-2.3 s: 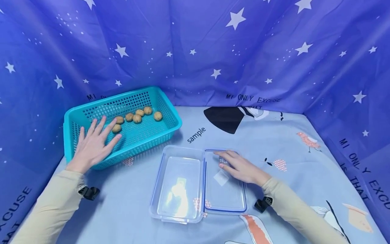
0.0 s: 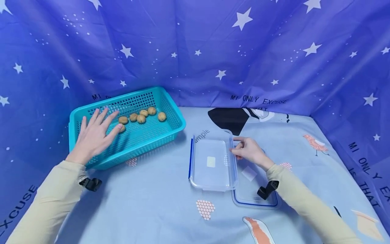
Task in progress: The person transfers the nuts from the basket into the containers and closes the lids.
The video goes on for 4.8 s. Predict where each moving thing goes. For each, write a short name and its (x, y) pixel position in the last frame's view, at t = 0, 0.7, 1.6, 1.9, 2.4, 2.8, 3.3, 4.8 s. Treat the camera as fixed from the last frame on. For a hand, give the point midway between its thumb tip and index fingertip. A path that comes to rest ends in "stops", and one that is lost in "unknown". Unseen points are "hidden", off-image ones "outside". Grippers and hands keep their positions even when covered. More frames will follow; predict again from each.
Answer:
clear plastic container: (213, 162) (208, 157) stops
walnut: (162, 117) (162, 117) (162, 117) (162, 117) (162, 117) (163, 117) (163, 122) (165, 99)
left hand: (120, 118) (125, 98) (136, 87) (147, 97) (162, 108) (166, 115) (166, 122) (169, 98)
right hand: (234, 144) (228, 144) stops

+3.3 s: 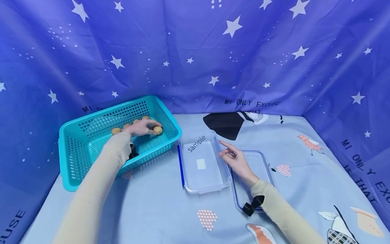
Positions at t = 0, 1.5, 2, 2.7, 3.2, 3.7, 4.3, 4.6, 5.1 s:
walnut: (158, 130) (159, 108) (173, 109) (198, 125) (204, 142) (208, 155) (211, 180) stops
left hand: (161, 130) (163, 106) (179, 107) (204, 124) (210, 141) (213, 155) (218, 159) (219, 156) (222, 143)

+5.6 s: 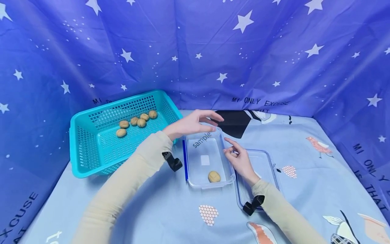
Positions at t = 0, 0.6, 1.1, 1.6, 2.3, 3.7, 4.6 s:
walnut: (141, 123) (141, 123) (141, 123) (141, 123) (141, 123) (148, 129) (151, 134)
left hand: (222, 125) (201, 113) (176, 101) (157, 97) (146, 102) (151, 124) (155, 132)

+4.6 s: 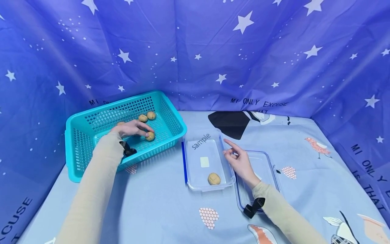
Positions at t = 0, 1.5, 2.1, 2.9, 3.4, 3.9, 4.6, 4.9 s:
walnut: (150, 136) (148, 119) (163, 118) (188, 130) (205, 143) (214, 157) (223, 165) (223, 165)
left hand: (153, 134) (151, 117) (167, 116) (191, 130) (207, 142) (216, 157) (218, 156) (209, 145)

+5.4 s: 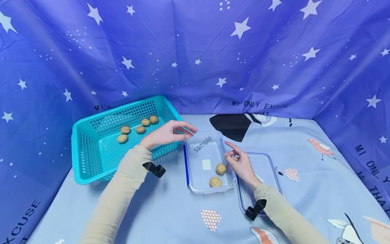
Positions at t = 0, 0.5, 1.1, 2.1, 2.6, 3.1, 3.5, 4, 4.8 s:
walnut: (122, 138) (122, 138) (122, 138) (122, 138) (122, 138) (125, 138) (127, 136) (128, 130) (133, 120)
left hand: (196, 135) (178, 123) (154, 108) (131, 116) (127, 127) (128, 136) (129, 136) (130, 130) (136, 119)

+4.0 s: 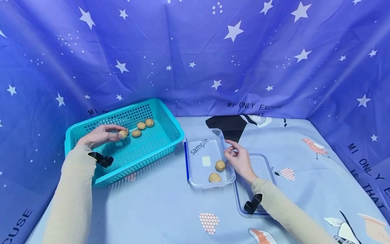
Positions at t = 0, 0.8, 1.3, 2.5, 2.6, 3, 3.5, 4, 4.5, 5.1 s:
clear plastic container: (209, 160) (209, 160) (209, 160) (209, 159) (209, 159) (209, 160) (208, 155) (207, 150) stops
walnut: (123, 134) (127, 124) (136, 120) (151, 123) (152, 123) (158, 125) (165, 129) (181, 133) (197, 142) (208, 149)
left hand: (125, 133) (131, 122) (139, 119) (154, 120) (155, 121) (161, 124) (168, 128) (184, 132) (201, 142) (211, 147)
right hand: (229, 147) (229, 147) (229, 147) (229, 147) (228, 147) (228, 147) (227, 142) (225, 138) stops

